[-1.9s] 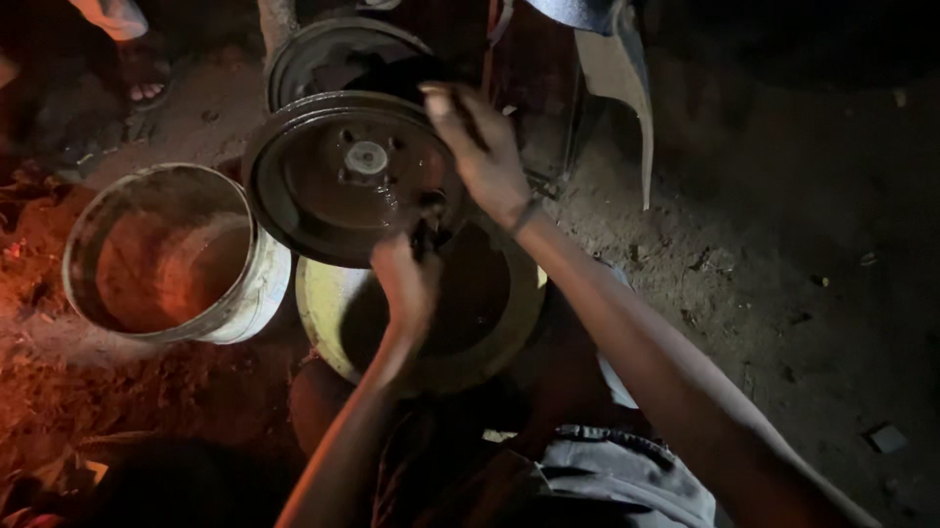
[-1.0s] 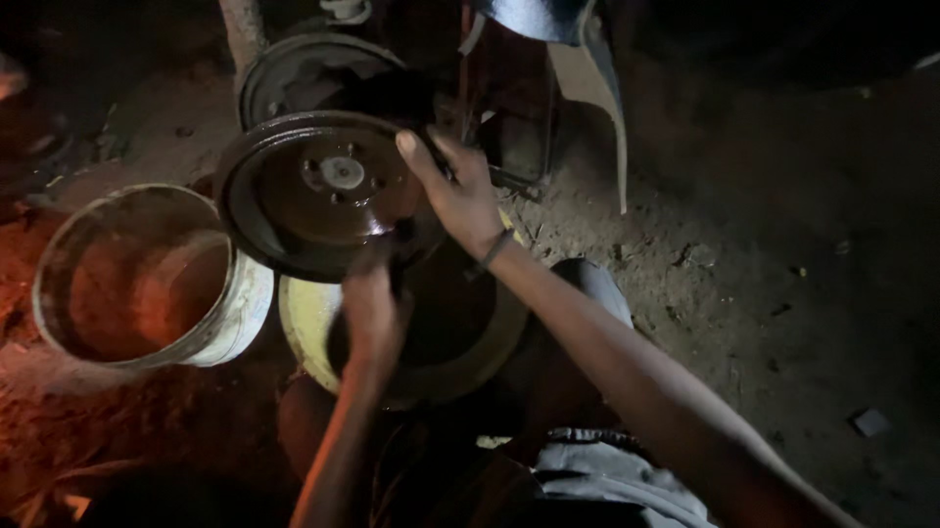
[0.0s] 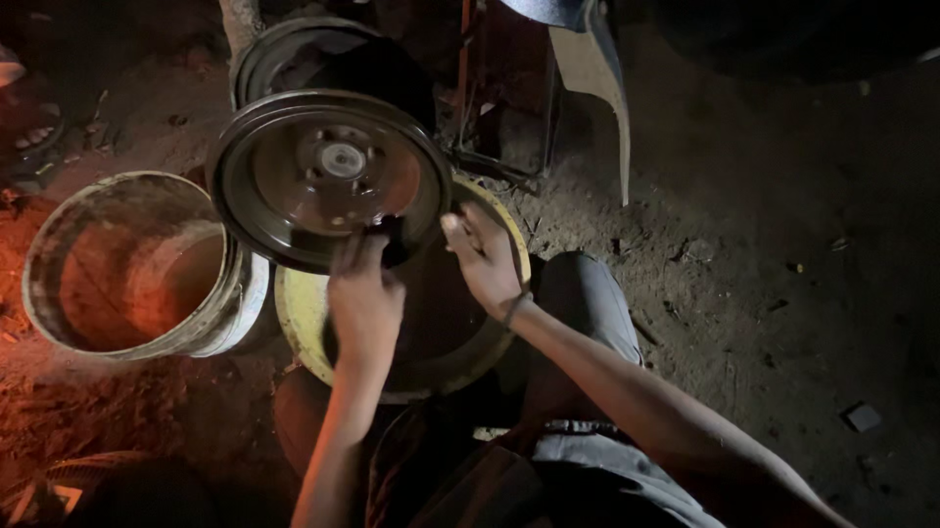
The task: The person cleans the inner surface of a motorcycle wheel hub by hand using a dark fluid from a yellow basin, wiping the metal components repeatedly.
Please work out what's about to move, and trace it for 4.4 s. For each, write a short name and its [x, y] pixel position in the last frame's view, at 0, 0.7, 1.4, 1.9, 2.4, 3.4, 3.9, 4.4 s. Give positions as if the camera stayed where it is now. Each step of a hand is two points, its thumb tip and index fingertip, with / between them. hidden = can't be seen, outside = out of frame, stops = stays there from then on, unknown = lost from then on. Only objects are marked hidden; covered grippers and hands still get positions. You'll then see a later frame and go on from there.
dark metal wheel rim: [332, 179] [342, 180] [385, 163] [332, 183] [351, 174] [316, 181] [337, 189] [341, 186]
small dark cleaning rag: [386, 238] [396, 237] [387, 229] [385, 257] [407, 235] [389, 229] [397, 245] [408, 238]
left hand: [379, 271]/[382, 236] [402, 273]/[399, 229] [388, 262]/[387, 231] [399, 295]/[385, 258] [414, 264]/[410, 227] [396, 264]/[383, 225] [396, 271]/[389, 243] [402, 274]/[387, 233]
right hand: [442, 212]/[445, 220] [447, 259]/[449, 276] [502, 167]/[503, 186] [477, 142]/[462, 130] [444, 220]/[451, 198] [391, 105]/[399, 74] [451, 215]/[452, 190] [457, 161]/[446, 184]

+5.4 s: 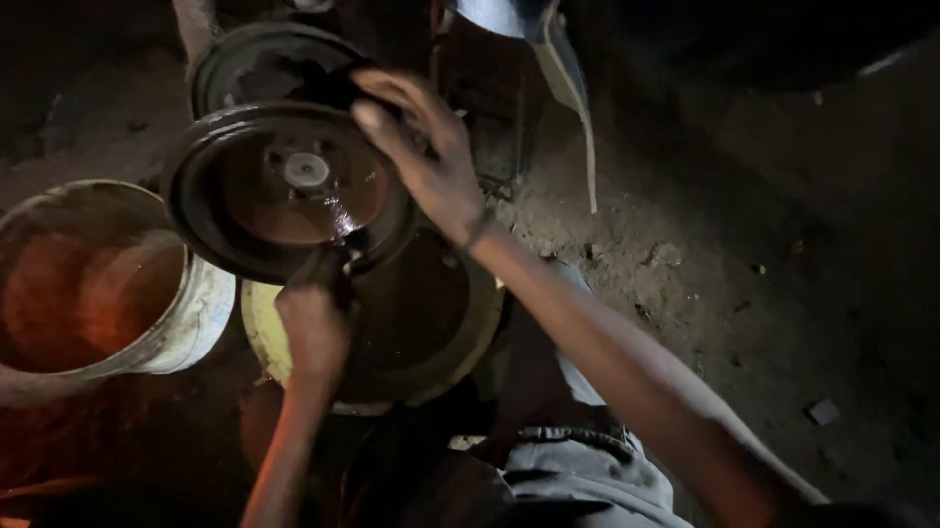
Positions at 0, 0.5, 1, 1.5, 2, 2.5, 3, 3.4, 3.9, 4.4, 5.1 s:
dark metal wheel rim: [295, 191] [299, 194] [308, 203] [284, 198] [333, 186] [293, 186] [307, 178] [306, 197] [319, 176] [289, 196] [288, 179]
small dark cleaning rag: [348, 252] [345, 250] [380, 237] [374, 239] [355, 289] [391, 331] [384, 326] [375, 320] [379, 227] [338, 255] [351, 242]
left hand: [346, 296]/[346, 260] [335, 289]/[340, 251] [371, 271]/[383, 241] [369, 283]/[367, 233] [366, 278]/[367, 253] [380, 297]/[377, 295] [416, 319]/[415, 316] [391, 324]/[390, 310] [398, 265]/[386, 220] [353, 292]/[345, 270] [364, 263]/[356, 250]
right hand: [374, 124]/[371, 85] [448, 238]/[452, 221] [430, 228]/[421, 209] [267, 134]/[253, 108] [443, 264]/[435, 268] [291, 136]/[275, 81] [372, 139]/[378, 122] [376, 165]/[384, 151] [405, 205]/[434, 171] [389, 110]/[380, 101] [412, 179]/[414, 158]

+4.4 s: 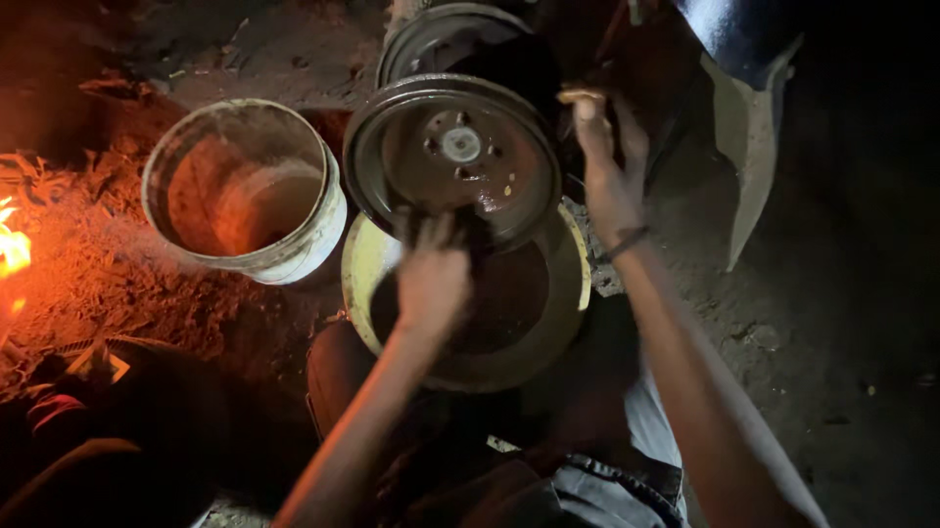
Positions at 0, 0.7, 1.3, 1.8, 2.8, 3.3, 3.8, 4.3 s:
dark metal wheel rim: [454, 163] [448, 147] [451, 152] [468, 150] [433, 160] [446, 146] [445, 159] [434, 153]
small dark cleaning rag: [463, 229] [478, 221] [473, 221] [451, 210] [470, 232] [435, 222] [414, 217] [446, 224]
left hand: [464, 266]/[463, 244] [482, 244]/[479, 230] [458, 247]/[460, 235] [437, 250]/[444, 228] [463, 276]/[472, 237] [438, 252]/[449, 217] [401, 259]/[409, 235] [442, 257]/[447, 232]
right hand: [580, 113]/[564, 102] [561, 181]/[562, 162] [507, 119]/[524, 81] [537, 202]/[552, 170] [503, 237]/[523, 217] [511, 104]/[493, 79] [524, 163]/[546, 111] [543, 194]/[544, 201]

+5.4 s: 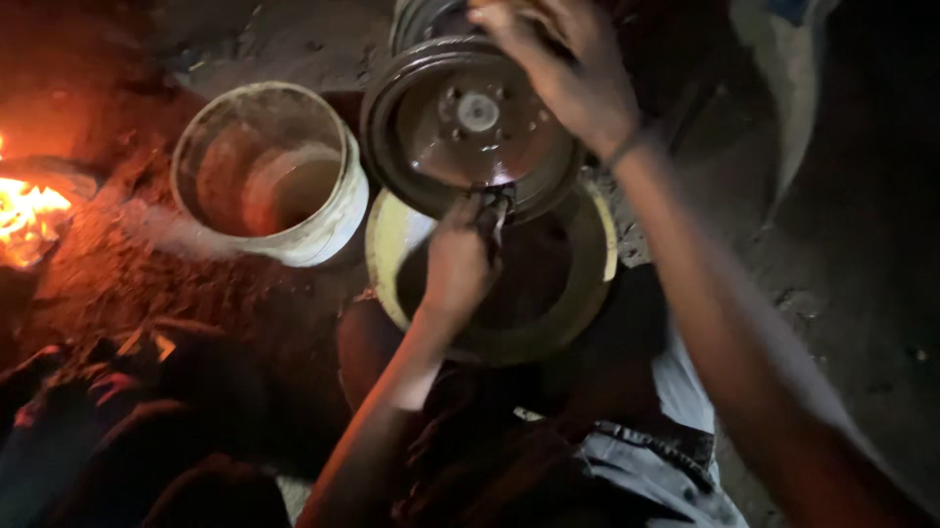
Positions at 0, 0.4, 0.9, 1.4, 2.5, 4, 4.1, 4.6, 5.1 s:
small dark cleaning rag: [495, 205] [501, 189] [477, 212] [477, 201] [498, 209] [486, 209] [523, 207] [491, 207] [467, 202]
left hand: [489, 245]/[501, 205] [501, 236]/[500, 194] [488, 241]/[492, 207] [470, 237]/[469, 215] [503, 258]/[497, 214] [522, 225]/[495, 232] [549, 221]/[530, 214] [513, 232]/[505, 212] [495, 215]/[485, 206]
right hand: [496, 42]/[484, 10] [503, 79]/[508, 66] [443, 61]/[432, 16] [511, 82]/[498, 36] [556, 140]/[559, 125] [573, 165]/[585, 139] [567, 190]/[573, 165] [611, 169]/[596, 162] [602, 105]/[589, 81]

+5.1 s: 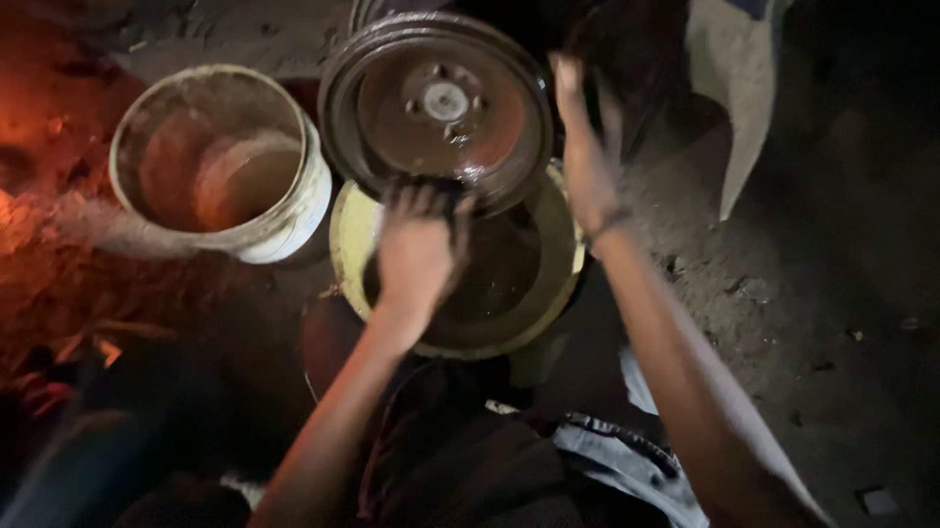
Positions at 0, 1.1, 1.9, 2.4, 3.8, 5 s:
dark metal wheel rim: [438, 117] [439, 121] [434, 121] [436, 144] [433, 141] [462, 153]
small dark cleaning rag: [436, 194] [464, 202] [459, 202] [442, 216] [469, 206] hidden
left hand: [465, 207]/[455, 197] [474, 250]/[470, 205] [452, 238]/[451, 227] [427, 251]/[437, 222] [455, 247]/[464, 207] [501, 296]/[501, 296]
right hand: [569, 94]/[556, 70] [479, 71]/[485, 35] [488, 79]/[498, 37] [515, 123]/[518, 106] [502, 236]/[511, 218] [456, 112]/[448, 71]

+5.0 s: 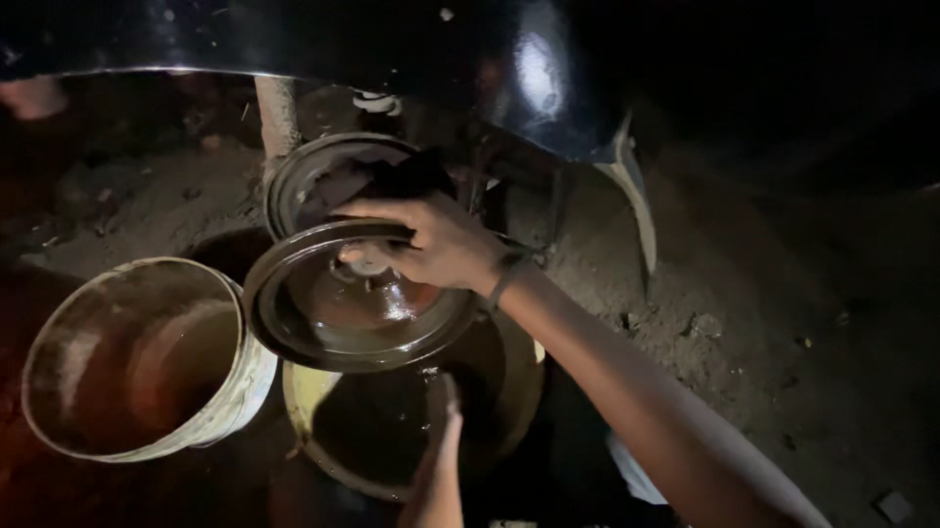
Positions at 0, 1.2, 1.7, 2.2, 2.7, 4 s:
small dark cleaning rag: hidden [417, 352] [372, 360] [382, 350] [372, 348] [394, 343]
left hand: [458, 381]/[458, 381] [435, 405]/[417, 341] [395, 413]/[386, 357] [406, 406]/[386, 350] [377, 400]/[379, 347] [416, 391]/[398, 333]
right hand: [346, 258]/[335, 213] [432, 273]/[427, 243] [446, 284]/[448, 251] [438, 285]/[443, 242] [397, 235]/[403, 210] [485, 224]/[482, 195]

